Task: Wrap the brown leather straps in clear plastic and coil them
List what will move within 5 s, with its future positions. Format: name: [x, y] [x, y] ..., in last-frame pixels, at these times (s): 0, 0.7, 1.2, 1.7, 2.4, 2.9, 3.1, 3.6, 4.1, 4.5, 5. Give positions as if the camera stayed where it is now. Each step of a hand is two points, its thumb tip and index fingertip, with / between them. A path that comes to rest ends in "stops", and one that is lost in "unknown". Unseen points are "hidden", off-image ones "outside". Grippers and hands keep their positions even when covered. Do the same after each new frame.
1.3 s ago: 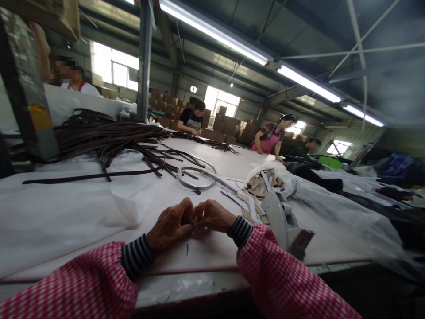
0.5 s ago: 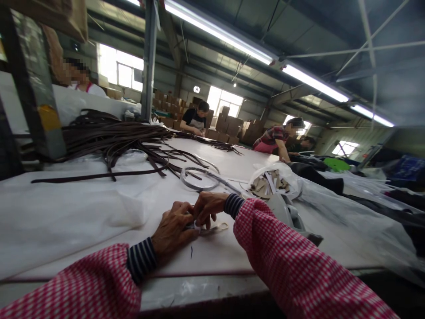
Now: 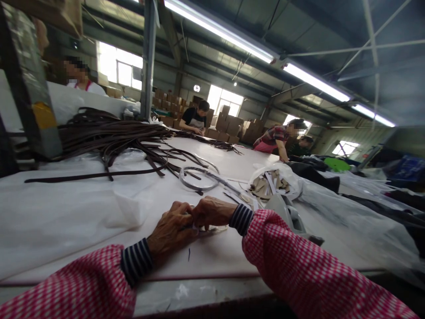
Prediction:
plastic-wrapped brown leather strap: [196, 228] [193, 214] [193, 220] [195, 221] [194, 220] [192, 216] [191, 215] [189, 208] [188, 210] stops
piece of clear tape: hidden hidden hidden hidden hidden [323, 245] [321, 246] [231, 236] [194, 216] [192, 218] hidden
left hand: [197, 229]/[202, 228] [195, 228]/[196, 232] stops
right hand: [197, 225]/[195, 229] [197, 231]/[191, 228] [207, 249]/[194, 230] [232, 242]/[226, 222] [319, 233]/[320, 238] [324, 247]/[324, 253] [322, 249]/[327, 258] [231, 233]/[239, 244] [193, 213]/[199, 221] [192, 215]/[195, 221] unknown

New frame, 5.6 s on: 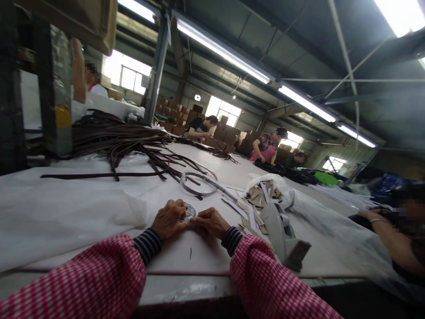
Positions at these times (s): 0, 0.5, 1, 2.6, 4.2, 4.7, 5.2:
plastic-wrapped brown leather strap: [199, 184] [199, 184] [199, 184] [199, 184] hidden [339, 213] outside
left hand: [188, 220]/[185, 220] [189, 222]/[184, 222] [190, 219]/[183, 221] [160, 214]/[158, 204] unknown
right hand: [190, 216]/[198, 229] [188, 223]/[196, 229] [190, 221]/[191, 222] [191, 224]/[190, 223] unknown

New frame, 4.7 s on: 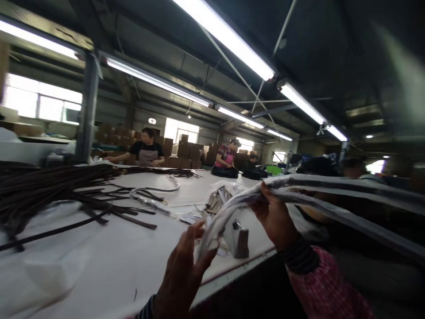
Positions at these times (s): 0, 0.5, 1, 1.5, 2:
plastic-wrapped brown leather strap: [249, 200] [268, 292] [254, 309] [228, 313] [215, 284]
left hand: [210, 245]/[207, 235] [225, 290]/[221, 303] [239, 306]/[243, 310] [231, 304]/outside [210, 292]/[200, 311]
right hand: [260, 183]/[260, 189] outside/[322, 316] [264, 294]/outside [239, 306]/outside [219, 291]/[237, 299]

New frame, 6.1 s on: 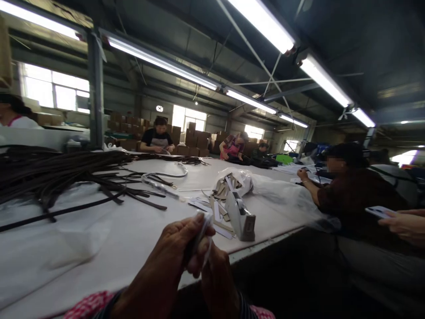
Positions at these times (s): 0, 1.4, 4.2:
plastic-wrapped brown leather strap: [201, 235] [172, 196] [159, 230]
left hand: [205, 210]/[211, 233] [166, 175]/[178, 186] [145, 210]/[153, 222]
right hand: [198, 259]/[194, 246] [184, 212]/[179, 217] [163, 237]/[158, 231]

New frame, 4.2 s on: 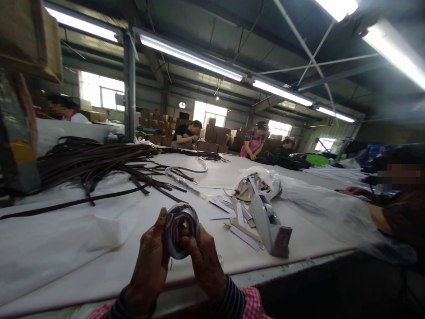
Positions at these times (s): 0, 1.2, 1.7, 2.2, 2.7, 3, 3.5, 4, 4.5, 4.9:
plastic-wrapped brown leather strap: [181, 230] [177, 246] [182, 237] [181, 229] [177, 228] [173, 226] [176, 227] [177, 228] [170, 226] [168, 228]
brown and white paper strip: hidden hidden hidden hidden [238, 229] [238, 228] [219, 219] [193, 227] [178, 226] [178, 241]
left hand: [168, 208]/[176, 222] [167, 253]/[176, 253] [176, 246]/[177, 247] [182, 240]/[179, 241] [184, 218]/[179, 228] [173, 213]/[177, 217] [174, 213]/[181, 217] [175, 213]/[182, 219] [175, 214]/[174, 224] [178, 217]/[173, 228]
right hand: [186, 240]/[181, 231] [188, 249]/[183, 244] [190, 251]/[184, 236] [200, 238]/[198, 224] [246, 238]/[244, 240] [247, 236]/[245, 240] [219, 222]/[219, 228] [195, 227]/[202, 241] [183, 223]/[182, 224] [188, 243]/[179, 253]

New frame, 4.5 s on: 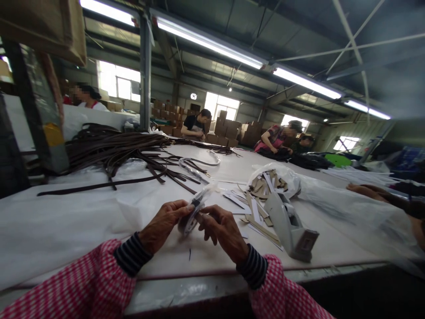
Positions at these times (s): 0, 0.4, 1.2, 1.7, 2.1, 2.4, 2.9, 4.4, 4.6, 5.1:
plastic-wrapped brown leather strap: [190, 217] [188, 219] [193, 226] [190, 230] [189, 230] [194, 231] [191, 226] stops
brown and white paper strip: [199, 218] [199, 233] [197, 227] [195, 217] [195, 218] hidden hidden hidden hidden hidden
left hand: [195, 205]/[194, 215] [199, 209]/[193, 220] [196, 225]/[194, 234] [193, 220]/[195, 216] [192, 220]/[193, 216] [194, 219]/[191, 219] [199, 226]/[193, 219] [197, 231]/[195, 233] stops
right hand: [203, 215]/[202, 216] [209, 237]/[200, 245] [200, 231]/[197, 233] [201, 228]/[198, 230] [198, 228]/[197, 229] [194, 229]/[195, 221] [195, 228]/[198, 225] [200, 232]/[191, 230] [205, 243]/[194, 233] [244, 235]/[239, 218]

